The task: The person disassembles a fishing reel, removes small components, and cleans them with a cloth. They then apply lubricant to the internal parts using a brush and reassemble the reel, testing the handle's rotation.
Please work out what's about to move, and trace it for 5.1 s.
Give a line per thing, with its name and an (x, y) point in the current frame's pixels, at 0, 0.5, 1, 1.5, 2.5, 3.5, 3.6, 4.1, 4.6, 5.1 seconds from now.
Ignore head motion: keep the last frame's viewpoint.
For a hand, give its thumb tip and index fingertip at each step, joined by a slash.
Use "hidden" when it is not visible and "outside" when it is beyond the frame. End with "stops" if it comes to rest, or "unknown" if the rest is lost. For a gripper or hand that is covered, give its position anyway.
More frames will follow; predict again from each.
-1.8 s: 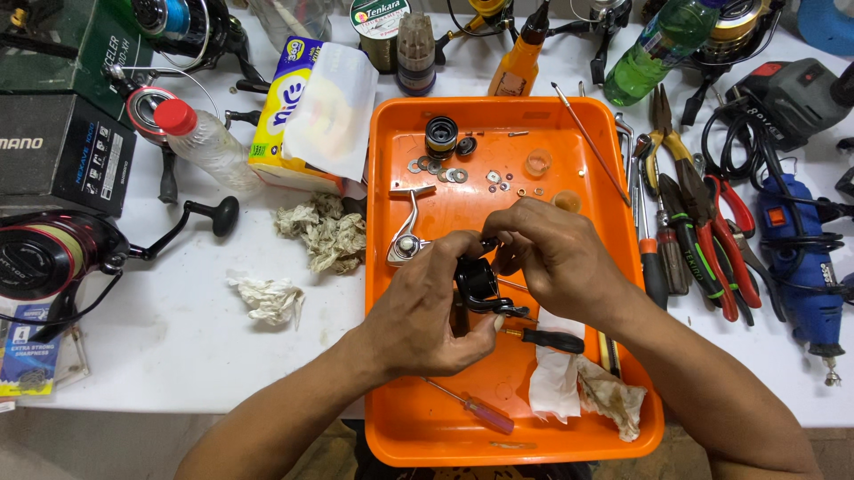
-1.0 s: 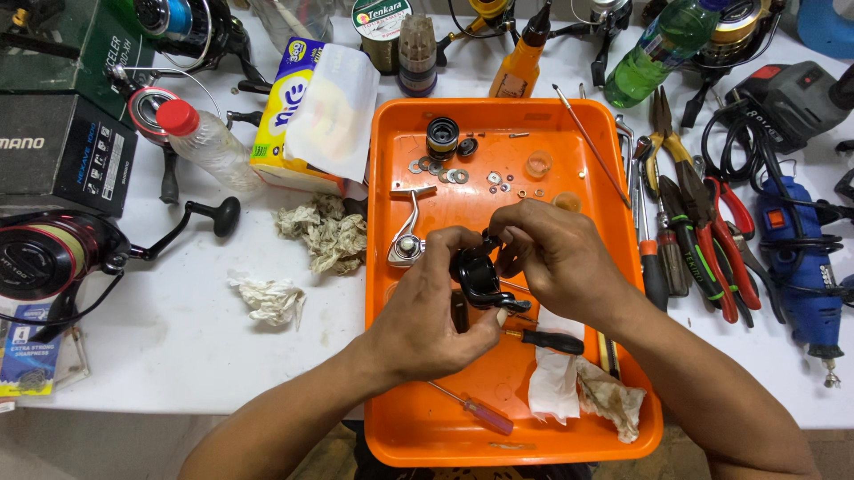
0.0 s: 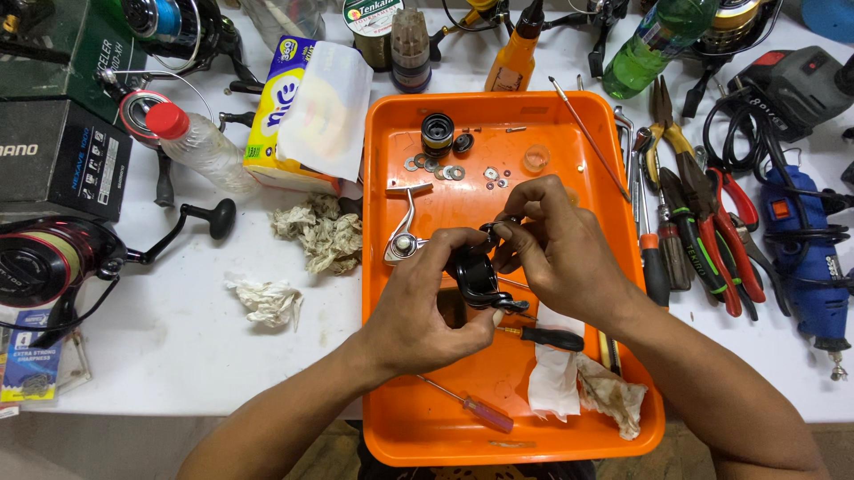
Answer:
black fishing reel rotor with bail wire: (475, 273) (474, 275) (475, 269) (475, 261) (476, 291) (457, 270) (456, 272) (465, 314) (471, 327) (471, 326)
left hand: (493, 312)/(486, 243) (493, 312)/(487, 246) (482, 308)/(474, 230) (484, 303)/(485, 223) (505, 326)/(491, 247) (476, 288)/(463, 247) (476, 292)/(464, 252) (489, 349)/(480, 298) (488, 353)/(496, 313) (500, 350)/(494, 315)
right hand: (502, 228)/(517, 212) (501, 231)/(512, 220) (511, 227)/(501, 222) (522, 224)/(516, 216) (510, 247)/(498, 238) (493, 279)/(496, 231) (507, 291)/(505, 230) (526, 354)/(491, 295) (528, 368)/(507, 317) (530, 362)/(502, 309)

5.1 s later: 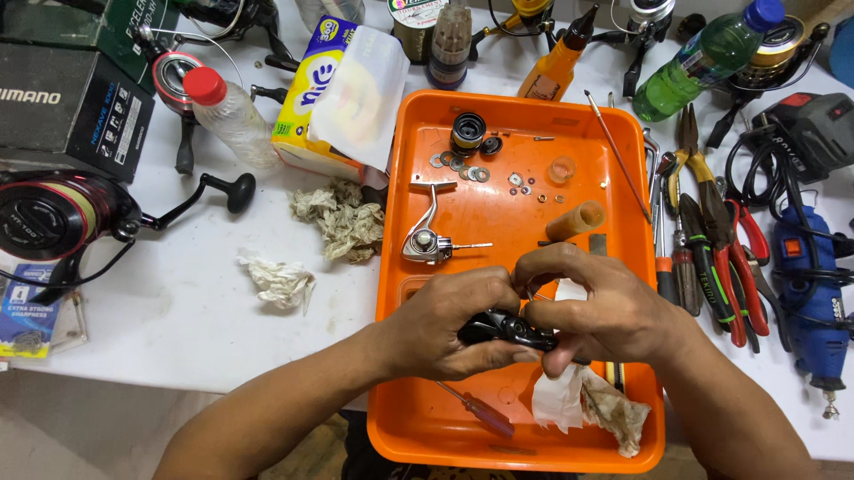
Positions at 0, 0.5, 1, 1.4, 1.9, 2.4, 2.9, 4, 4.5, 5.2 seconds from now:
black fishing reel rotor with bail wire: (496, 329) (492, 328) (492, 325) (488, 316) (482, 307) (482, 305) (483, 307) (490, 322) (491, 337) (491, 335)
left hand: (526, 356)/(520, 321) (522, 357)/(514, 318) (500, 336)/(508, 317) (501, 306)/(515, 324) (499, 270)/(505, 306) (509, 279)/(507, 310) (507, 281)/(509, 310) (492, 280)/(503, 319) (476, 316)/(499, 330) (486, 308)/(497, 324)
right hand: (554, 371)/(527, 315) (557, 365)/(527, 313) (554, 364)/(523, 314) (543, 345)/(516, 302) (532, 313)/(504, 292) (533, 318)/(506, 295) (526, 319)/(502, 295) (528, 327)/(506, 307) (546, 353)/(510, 319) (545, 361)/(510, 322)

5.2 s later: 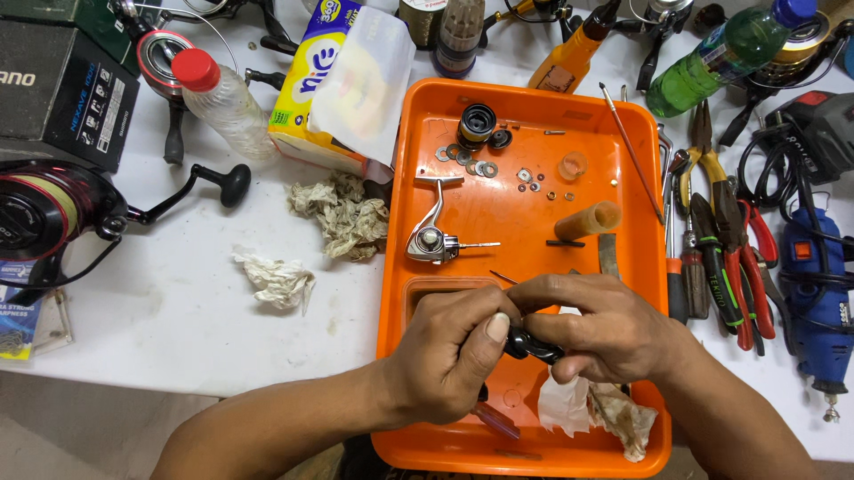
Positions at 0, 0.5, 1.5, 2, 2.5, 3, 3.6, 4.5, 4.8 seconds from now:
black fishing reel rotor with bail wire: (507, 347) (500, 328) (494, 325) (491, 325) (491, 318) (495, 319) (494, 321) (505, 332) (498, 316)
left hand: (505, 321)/(512, 335) (510, 286)/(495, 333) (514, 281)/(509, 324) (519, 287)/(513, 324) (495, 262)/(514, 314) (494, 267)/(509, 315) (503, 272)/(500, 318) (515, 291)/(504, 329) (530, 315)/(518, 309)
right hand: (565, 377)/(524, 331) (551, 345)/(520, 307) (538, 331)/(509, 310) (545, 330)/(516, 315) (528, 316)/(501, 298) (533, 314)/(499, 294) (543, 330)/(516, 305) (543, 347)/(528, 318) (542, 340)/(526, 293)

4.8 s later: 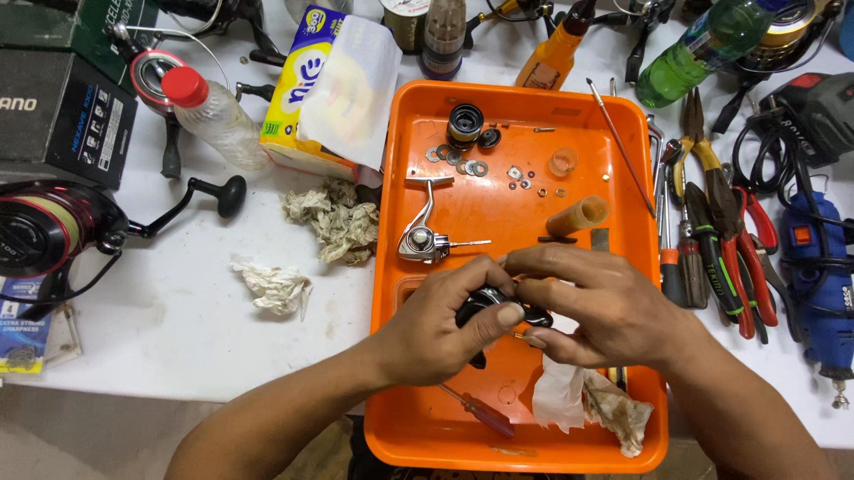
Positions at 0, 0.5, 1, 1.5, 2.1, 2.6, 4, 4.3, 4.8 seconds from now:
black fishing reel rotor with bail wire: (486, 313) (481, 310) (492, 335) (498, 349) (488, 313) (481, 301) (479, 301) (483, 306) (485, 313)
left hand: (515, 311)/(507, 306) (513, 320)/(513, 300) (524, 358)/(523, 326) (519, 371)/(520, 331) (516, 329)/(505, 287) (507, 309)/(490, 274) (495, 303)/(491, 273) (500, 311)/(495, 277) (507, 325)/(499, 280)
right hand: (529, 335)/(514, 289) (542, 316)/(513, 270) (544, 362)/(519, 297) (557, 368)/(521, 291) (531, 321)/(525, 297) (521, 289)/(527, 277) (524, 283)/(525, 286) (527, 287)/(525, 291) (534, 302)/(521, 284)

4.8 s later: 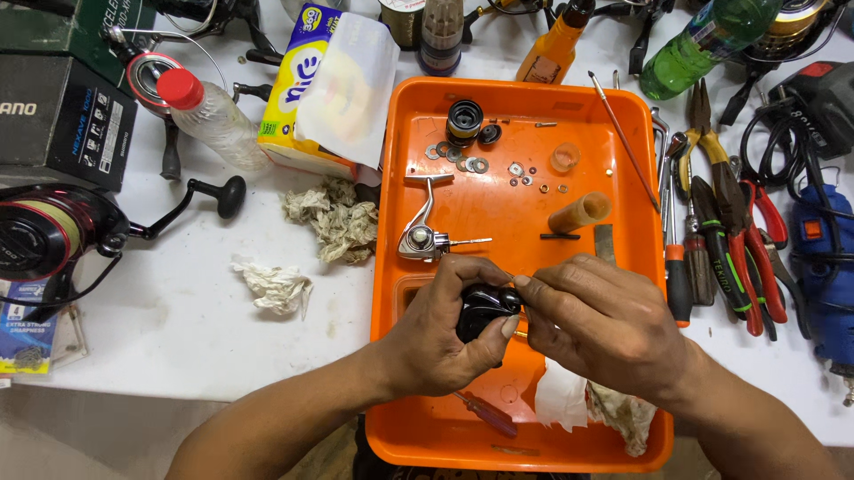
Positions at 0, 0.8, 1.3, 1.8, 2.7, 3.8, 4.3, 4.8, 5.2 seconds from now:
black fishing reel rotor with bail wire: (484, 312) (483, 309) (481, 310) (484, 316) (478, 306) (471, 278) (490, 307) (484, 318) (483, 310)
left hand: (506, 324)/(498, 279) (505, 317)/(497, 268) (506, 318)/(495, 271) (507, 325)/(493, 281) (496, 307)/(491, 264) (484, 286)/(477, 201) (507, 335)/(499, 245) (511, 330)/(502, 266) (507, 320)/(503, 277)
right hand: (533, 301)/(520, 282) (524, 292)/(516, 278) (530, 297)/(517, 282) (533, 314)/(524, 289) (554, 310)/(510, 283) (505, 332)/(520, 289) (538, 302)/(530, 277) (531, 310)/(529, 283) (526, 307)/(534, 284)

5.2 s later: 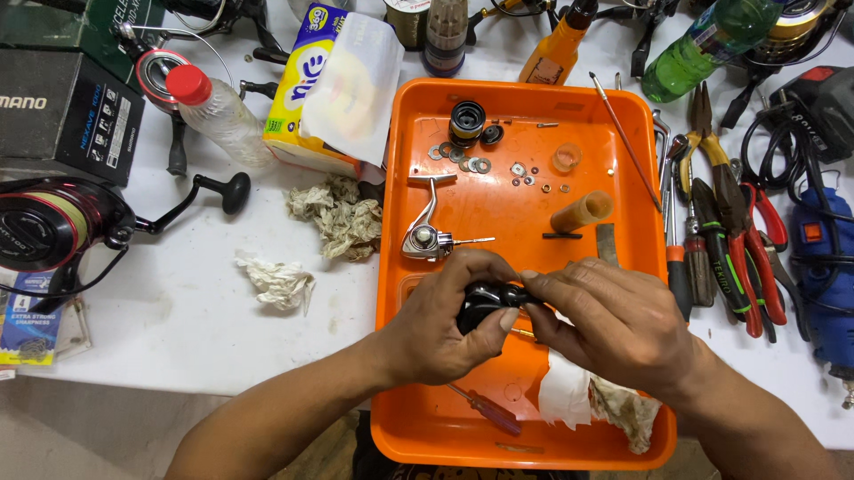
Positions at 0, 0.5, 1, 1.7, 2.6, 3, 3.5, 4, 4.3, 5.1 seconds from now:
left hand: (508, 315)/(505, 273) (507, 287)/(496, 272) (504, 275)/(494, 269) (501, 281)/(489, 272) (505, 314)/(492, 288) (501, 318)/(496, 292) (502, 317)/(494, 293) (506, 314)/(491, 285) (505, 314)/(489, 286) (506, 321)/(497, 296)
right hand: (527, 303)/(535, 280) (522, 282)/(520, 267) (519, 276)/(514, 261) (513, 282)/(512, 264) (534, 304)/(512, 285) (534, 306)/(514, 288) (530, 307)/(518, 292) (533, 299)/(511, 285) (532, 300)/(512, 287) (518, 311)/(526, 300)

